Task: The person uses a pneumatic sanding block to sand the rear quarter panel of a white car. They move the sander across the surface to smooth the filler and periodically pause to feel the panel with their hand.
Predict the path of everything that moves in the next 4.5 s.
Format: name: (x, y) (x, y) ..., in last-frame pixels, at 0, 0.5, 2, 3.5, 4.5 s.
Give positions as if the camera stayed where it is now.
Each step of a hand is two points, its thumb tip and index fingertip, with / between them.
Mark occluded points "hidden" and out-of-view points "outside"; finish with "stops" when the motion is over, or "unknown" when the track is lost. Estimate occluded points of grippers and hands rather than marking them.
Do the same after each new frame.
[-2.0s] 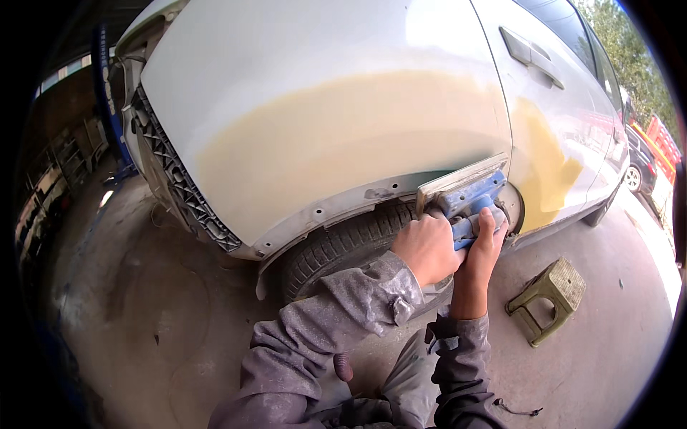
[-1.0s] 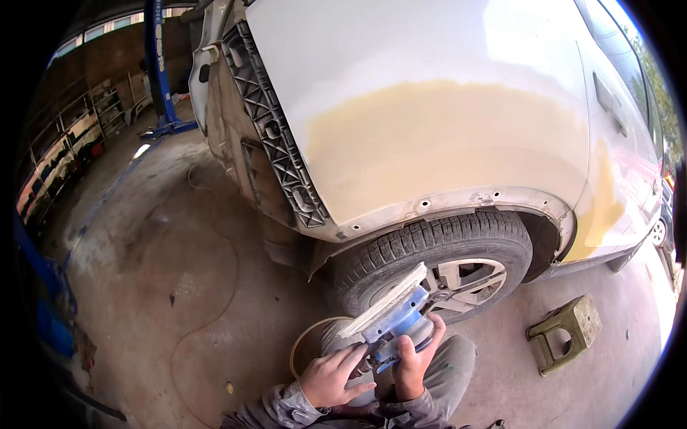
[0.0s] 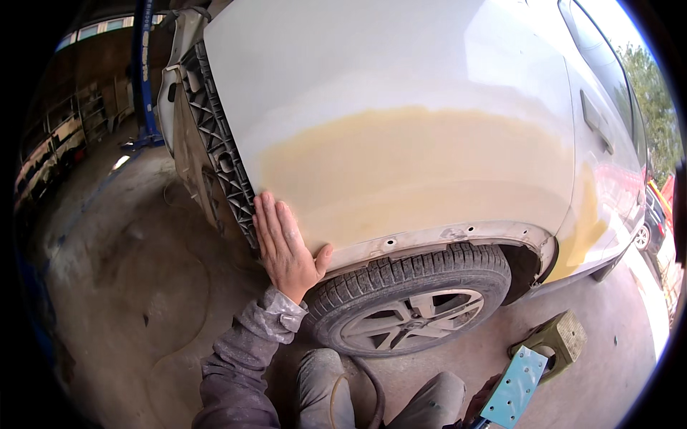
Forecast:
blue pneumatic sanding block: (514, 388) (490, 386) (491, 385) (483, 385) (479, 388)
left hand: (347, 238)/(292, 191) (460, 198)/(404, 128) (376, 159)/(310, 100) (531, 205)/(527, 136) (565, 198)/(573, 152)
right hand: (517, 391)/(511, 379) (494, 376)/(485, 364) (481, 376)/(472, 362) (469, 398)/(468, 380) (467, 392)/(466, 380)

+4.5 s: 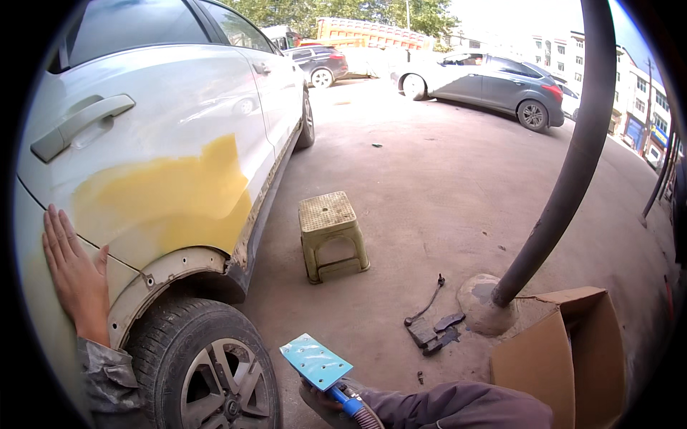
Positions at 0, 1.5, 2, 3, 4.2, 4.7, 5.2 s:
blue pneumatic sanding block: (317, 364) (318, 364) (322, 355) (318, 357) (306, 353) stops
left hand: (97, 247)/(56, 213) (148, 314)/(95, 276) (151, 315)/(106, 274) (122, 345)/(64, 323) unknown
right hand: (318, 376)/(303, 378) (323, 378)/(307, 382) (332, 370)/(311, 369) (321, 369)/(302, 371) (320, 363)/(301, 364) (321, 358)/(300, 365) (320, 365)/(299, 367)

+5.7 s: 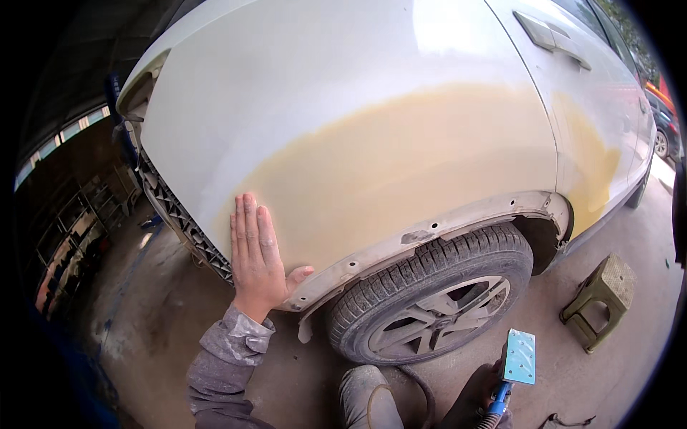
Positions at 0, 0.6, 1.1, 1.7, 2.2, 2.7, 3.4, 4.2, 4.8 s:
blue pneumatic sanding block: (518, 358) (526, 420) hidden hidden outside outside (285, 345) (404, 160) (305, 180)
left hand: (321, 268)/(267, 202) (512, 194)/(535, 134) (312, 228)/(364, 168) (474, 195)/(511, 151) (314, 252)/(367, 213) (329, 259)/(379, 220) (176, 284)/(203, 282) (177, 42)/(187, 26) (184, 32)/(200, 15)
right hand: (509, 377)/(500, 363) outside/(506, 410) unknown

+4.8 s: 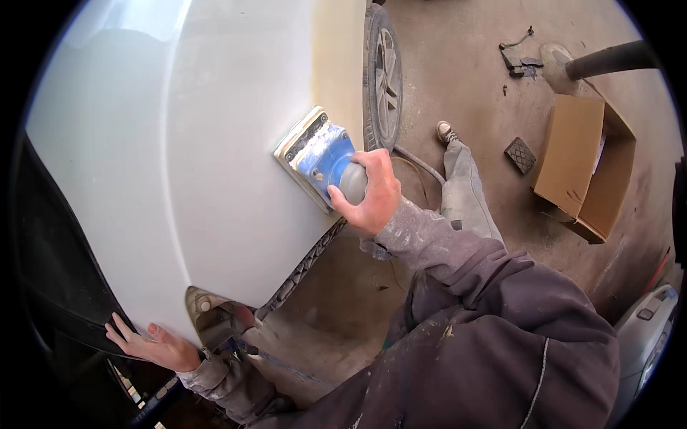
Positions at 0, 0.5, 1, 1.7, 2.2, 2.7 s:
blue pneumatic sanding block: (322, 161) (339, 81) (346, 198) (335, 210) (347, 28) (316, 187)
left hand: (147, 325)/(112, 316) (154, 323)/(117, 317) (152, 320)/(113, 307) (155, 319)/(116, 307) (160, 323)/(123, 316) (289, 311)/(273, 293)
right hand: (334, 190)/(355, 154) (351, 92)/(374, 64) (352, 223)/(368, 197) (347, 235)/(361, 206) (357, 27)/(378, 13) (331, 216)/(344, 177)

